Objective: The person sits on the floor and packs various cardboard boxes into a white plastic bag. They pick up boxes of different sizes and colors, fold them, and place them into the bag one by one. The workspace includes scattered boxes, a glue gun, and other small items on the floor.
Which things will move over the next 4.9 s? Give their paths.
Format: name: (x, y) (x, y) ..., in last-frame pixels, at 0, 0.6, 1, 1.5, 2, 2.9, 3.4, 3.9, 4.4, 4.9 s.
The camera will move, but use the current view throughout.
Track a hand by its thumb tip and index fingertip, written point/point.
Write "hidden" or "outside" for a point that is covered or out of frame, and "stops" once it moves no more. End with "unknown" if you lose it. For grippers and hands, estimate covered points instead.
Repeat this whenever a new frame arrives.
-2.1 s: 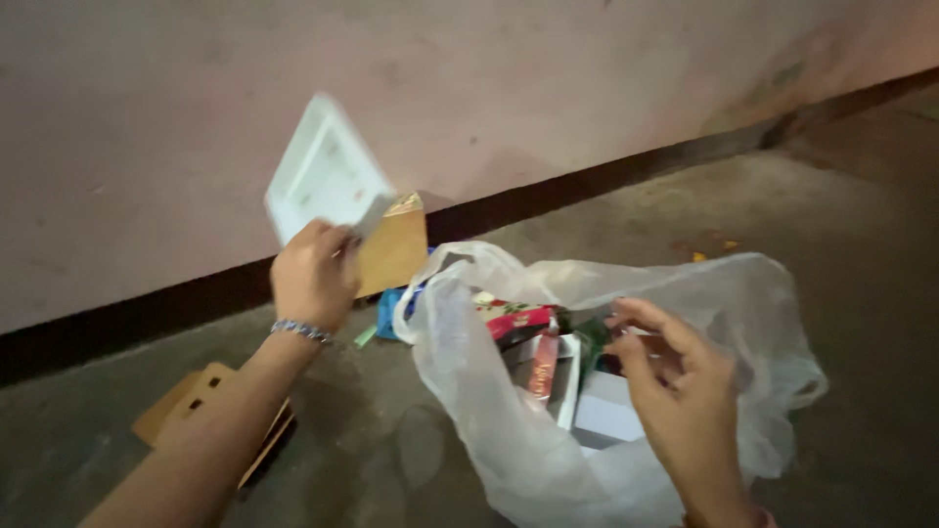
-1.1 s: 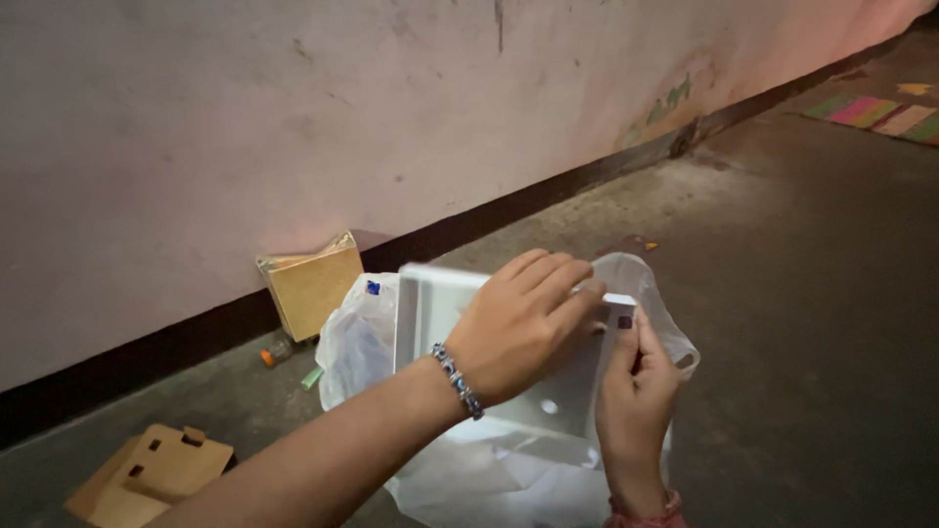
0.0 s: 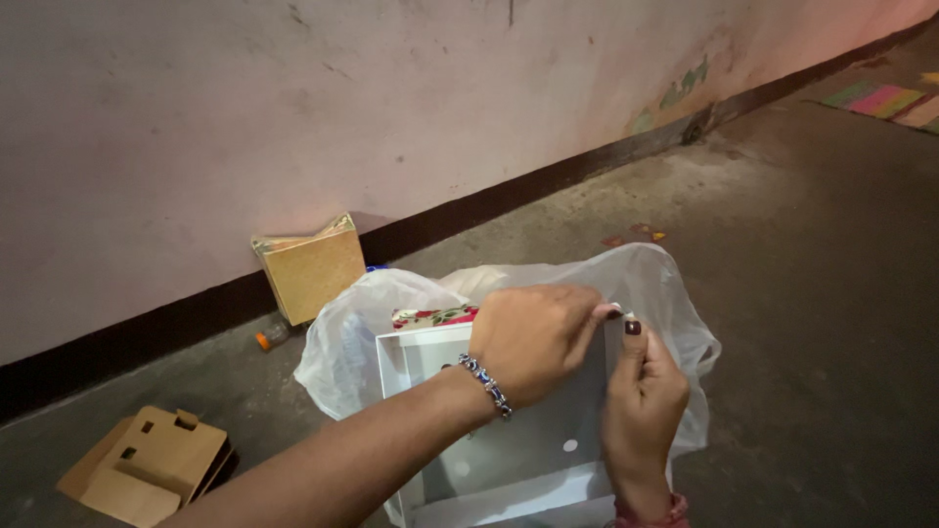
white cardboard tray with holes: (502, 422) (501, 407) (556, 355) (528, 348) (524, 390) (526, 383) (554, 343) (538, 399) (538, 440) (525, 424)
left hand: (611, 311)/(588, 318) (590, 290)/(574, 316) (511, 253)/(508, 216) (498, 242)/(503, 223) (576, 307)/(583, 278) (570, 285)/(558, 272) (520, 252)/(518, 232) (586, 314)/(578, 267) (591, 304)/(588, 292) (573, 273)/(577, 292)
right hand: (632, 326)/(607, 336) (628, 325)/(595, 337) (701, 350)/(675, 338) (707, 343)/(689, 323) (592, 306)/(593, 284) (630, 295)/(602, 310) (679, 325)/(653, 306) (591, 322)/(591, 288) (615, 306)/(612, 296) (640, 303)/(611, 327)

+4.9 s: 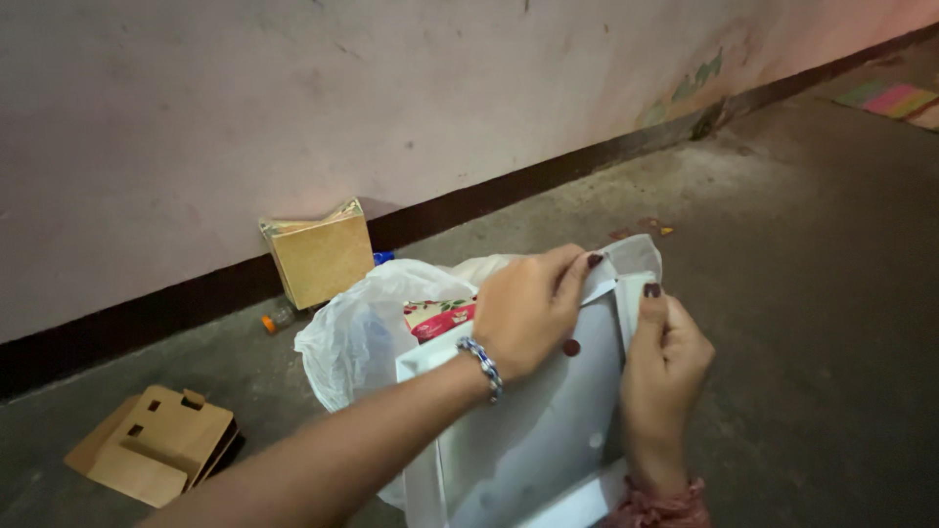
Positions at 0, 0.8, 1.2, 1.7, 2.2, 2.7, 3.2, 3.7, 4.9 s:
white cardboard tray with holes: (531, 414) (574, 317) (577, 305) (557, 307) (562, 328) (537, 406) (521, 427) (519, 412) (574, 291)
white plastic bag: (484, 374) (484, 374) (484, 374) (484, 374) (484, 374) (484, 374) (484, 374) (484, 374) (507, 388)
left hand: (586, 263)/(588, 282) (507, 279)/(516, 270) (492, 263)/(490, 242) (500, 211)/(497, 212) (500, 238)/(499, 224) (591, 297)/(588, 278) (592, 289)/(588, 298) (560, 265)/(550, 277) (398, 248)/(387, 258)
right hand: (653, 296)/(621, 320) (723, 316)/(693, 306) (619, 330)/(672, 283) (597, 355)/(624, 332) (682, 310)/(789, 291) (607, 299)/(608, 285) (624, 305)/(610, 309) (606, 300)/(587, 312) (582, 360)/(632, 330)

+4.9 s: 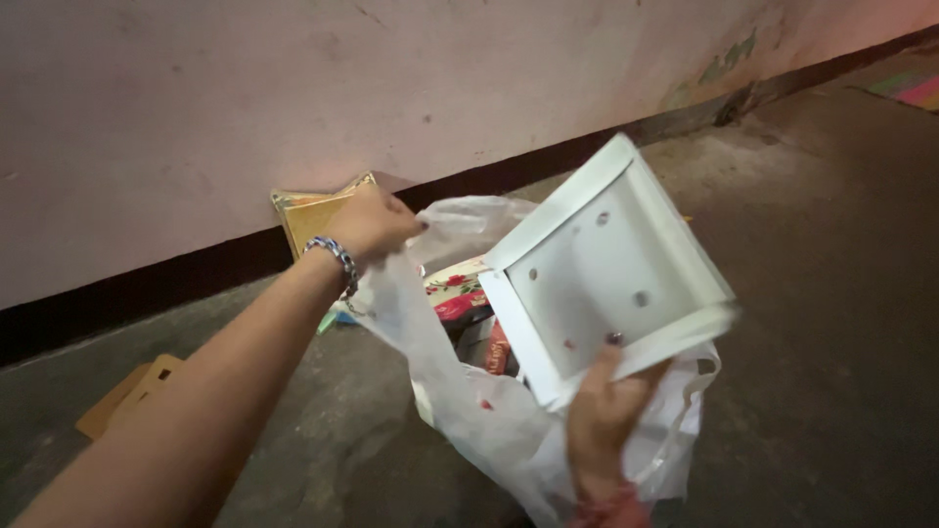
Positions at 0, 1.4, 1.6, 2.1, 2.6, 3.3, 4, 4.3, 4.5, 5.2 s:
white cardboard tray with holes: (605, 276) (505, 321) (501, 324) (490, 330) (488, 346) (476, 309) stops
brown cardboard box with square cutouts: (135, 399) (135, 399) (135, 399) (135, 399) (135, 399) (135, 399) (80, 383) (143, 361) (163, 338) (288, 50)
white plastic bag: (528, 374) (555, 362) (554, 358) (551, 363) (548, 361) (515, 324) stops
left hand: (419, 227)/(407, 237) (466, 222)/(457, 234) (460, 218)/(454, 229) (461, 222)/(455, 234) (434, 223)/(426, 230) (238, 338)/(227, 356) (219, 462)/(219, 447) (263, 450)/(272, 432) (290, 415)/(293, 398) (268, 145)/(280, 143)
right hand: (610, 348)/(664, 318) (448, 346)/(503, 308) (455, 357)/(512, 311) (476, 380)/(482, 342) (479, 390)/(503, 347) (530, 325)/(529, 308) (589, 274)/(588, 278) (563, 292)/(569, 284) (531, 280)/(533, 279) (586, 289)/(582, 269)

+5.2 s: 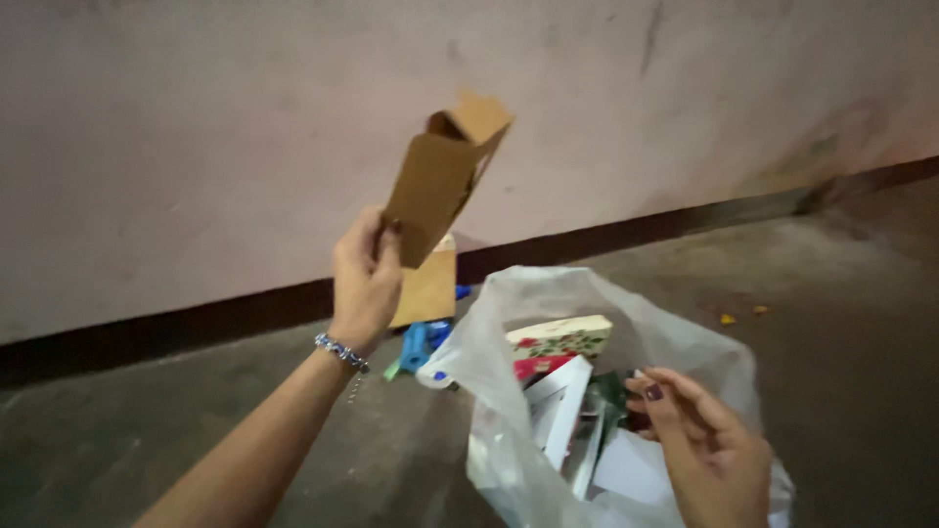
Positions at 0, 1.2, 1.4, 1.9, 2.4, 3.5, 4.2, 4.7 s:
brown cardboard box with square cutouts: (443, 176) (772, 416) (761, 402) (779, 374) (787, 341) (783, 346) (756, 347) (749, 366)
left hand: (394, 227)/(402, 226) (682, 359)/(654, 348) (735, 426)/(667, 341) (718, 448)/(627, 292) (739, 441)/(645, 267) (656, 371)/(636, 336) (663, 379)/(644, 333) (679, 410)/(665, 359)
right hand: (660, 388)/(655, 365) (781, 457)/(755, 415) (729, 465)/(719, 429) (698, 483)/(716, 414) (711, 453)/(721, 425) (690, 424)/(750, 401) (728, 355)/(732, 350) (766, 351)/(734, 334)

